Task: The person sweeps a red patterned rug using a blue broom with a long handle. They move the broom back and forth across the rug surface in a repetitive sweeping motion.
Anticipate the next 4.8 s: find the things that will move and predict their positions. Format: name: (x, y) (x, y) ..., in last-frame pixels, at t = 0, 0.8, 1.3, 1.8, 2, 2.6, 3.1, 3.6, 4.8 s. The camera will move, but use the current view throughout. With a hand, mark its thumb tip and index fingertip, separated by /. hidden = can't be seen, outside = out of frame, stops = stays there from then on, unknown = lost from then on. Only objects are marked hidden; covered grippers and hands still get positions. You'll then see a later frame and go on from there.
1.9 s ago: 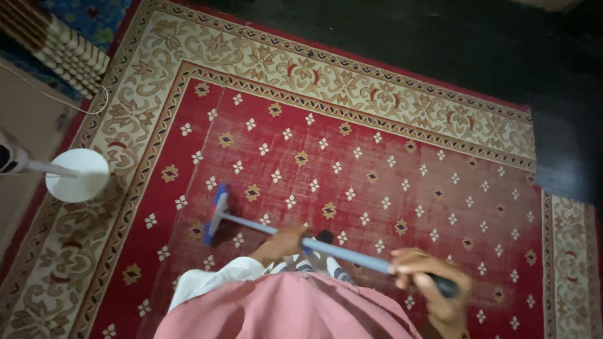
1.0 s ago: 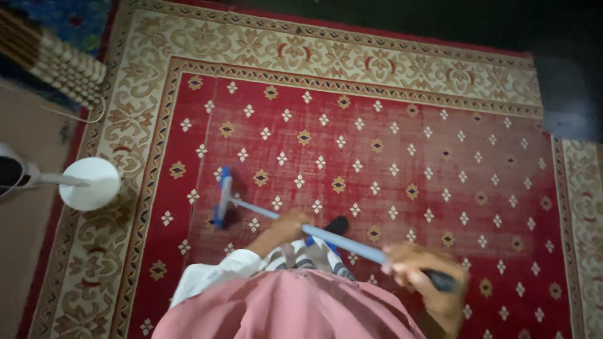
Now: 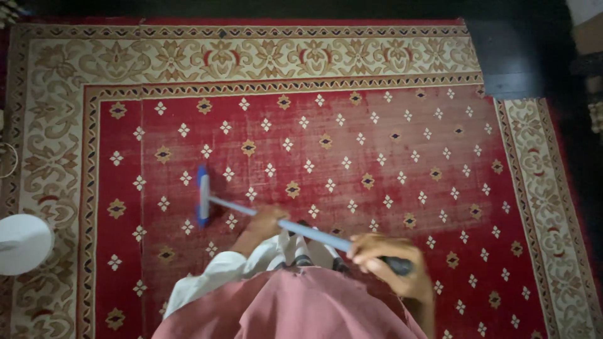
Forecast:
blue long-handled broom: (285, 224) (332, 180) (286, 170) (309, 191) (266, 215) (317, 212) (188, 244) (217, 214) (282, 141)
left hand: (281, 223)/(281, 225) (328, 187)/(333, 191) (283, 183)/(291, 182) (308, 197)/(315, 197) (270, 218)/(268, 218) (317, 209)/(323, 206) (200, 244)/(207, 238) (247, 219)/(250, 215) (290, 165)/(298, 162)
right hand: (365, 265)/(357, 262) (420, 262)/(412, 246) (364, 195)/(355, 189) (405, 247)/(394, 242) (351, 227)/(339, 220) (425, 309)/(407, 285) (249, 249)/(235, 250) (218, 301)/(221, 285) (334, 167)/(326, 157)

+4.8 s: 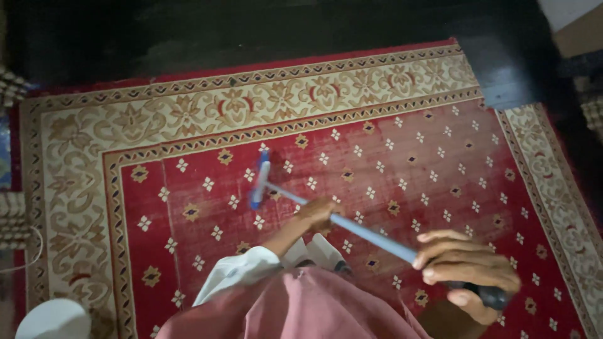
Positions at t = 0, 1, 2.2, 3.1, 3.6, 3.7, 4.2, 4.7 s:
blue long-handled broom: (334, 218) (291, 285) (268, 311) (375, 311) (360, 282) (383, 269) (348, 239) (364, 241)
left hand: (329, 222)/(338, 219) (298, 282)/(299, 283) (276, 298)/(277, 300) (352, 299)/(361, 299) (338, 278)/(343, 281) (367, 264)/(366, 268) (337, 232)/(333, 237) (348, 243)/(346, 244)
right hand: (449, 298)/(431, 280) outside outside outside outside outside (447, 314)/(440, 300) (462, 317)/(451, 308)

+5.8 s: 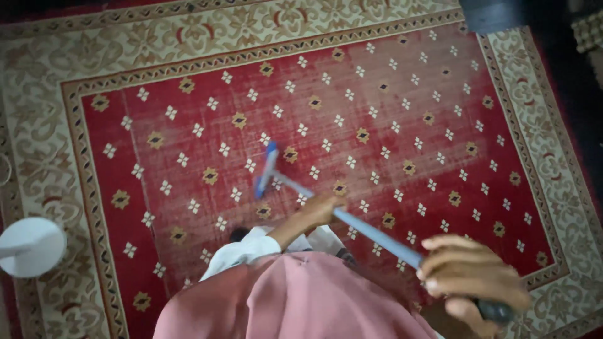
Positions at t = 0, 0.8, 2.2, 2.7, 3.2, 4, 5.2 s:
blue long-handled broom: (339, 213) (219, 277) (315, 188) (232, 208) (219, 191) (212, 186) (210, 242)
left hand: (335, 212)/(340, 213) (237, 267)/(240, 254) (326, 176)/(330, 172) (245, 211)/(250, 206) (248, 194)/(248, 195) (255, 188)/(250, 191) (247, 228)/(244, 231)
right hand: (448, 302)/(435, 291) (275, 312)/(269, 305) (430, 304)/(417, 281) (294, 218)/(285, 214) (207, 293)/(215, 288) (166, 305)/(176, 284) outside

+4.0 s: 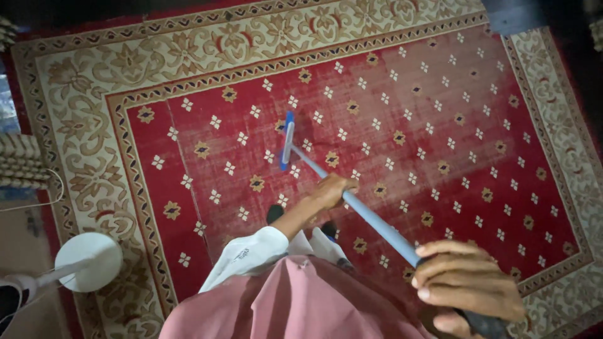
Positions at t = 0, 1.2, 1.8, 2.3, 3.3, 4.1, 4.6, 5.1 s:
blue long-handled broom: (348, 196) (348, 250) (308, 213) (294, 187) (374, 144) (358, 166) (269, 233) (350, 260)
left hand: (353, 193)/(349, 196) (345, 232)/(342, 235) (310, 211)/(315, 214) (296, 191)/(300, 193) (363, 155)/(368, 159) (352, 169)/(351, 172) (270, 233)/(275, 225) (344, 232)/(344, 237)
right hand: (433, 319)/(424, 298) outside (401, 288)/(397, 280) (389, 246)/(379, 233) (524, 176)/(499, 169) (472, 252)/(457, 238) (351, 241)/(343, 238) outside

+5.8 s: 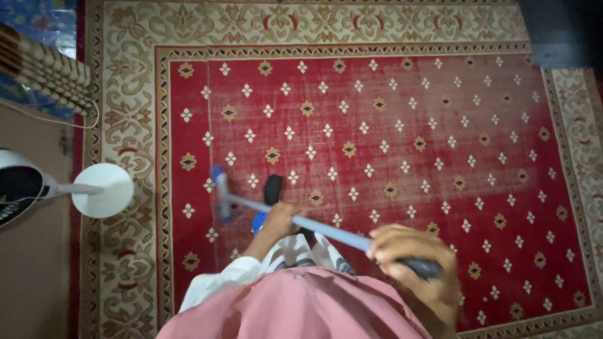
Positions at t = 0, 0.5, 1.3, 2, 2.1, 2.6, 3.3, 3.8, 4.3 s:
blue long-handled broom: (297, 219) (313, 197) (309, 113) (294, 91) (322, 80) (351, 71) (341, 99) (260, 167) (362, 173)
left hand: (302, 216)/(305, 214) (308, 207)/(310, 205) (315, 141)/(316, 140) (289, 117)/(292, 116) (312, 114)/(315, 110) (336, 112)/(346, 105) (340, 127)/(350, 121) (256, 182)/(262, 176) (350, 181)/(352, 182)
right hand: (386, 271)/(381, 264) (424, 262)/(409, 253) (362, 126)/(355, 127) (366, 56)/(359, 51) (405, 40)/(399, 32) (464, 17)/(448, 14) (435, 81)/(424, 83) (327, 145)/(319, 145) (483, 215)/(463, 212)

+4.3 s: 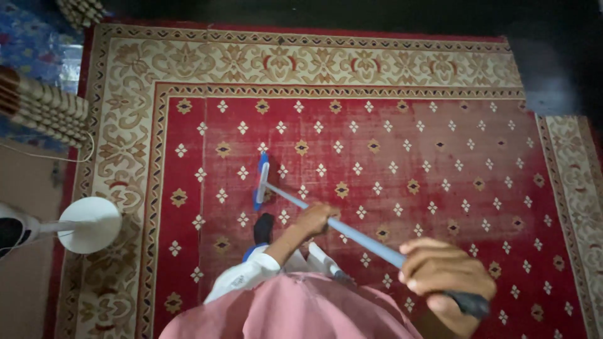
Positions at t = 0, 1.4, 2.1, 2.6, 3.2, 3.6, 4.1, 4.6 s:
blue long-handled broom: (333, 222) outside outside outside (377, 277) (309, 246) (374, 178) (297, 182)
left hand: (329, 222)/(330, 223) outside outside (292, 325)/(295, 321) (375, 260)/(374, 262) (301, 253)/(304, 247) (364, 193)/(365, 192) (288, 195)/(292, 191)
right hand: (429, 303)/(413, 291) outside outside outside outside (395, 262)/(389, 257) (465, 240)/(446, 231) (370, 183)/(364, 185)

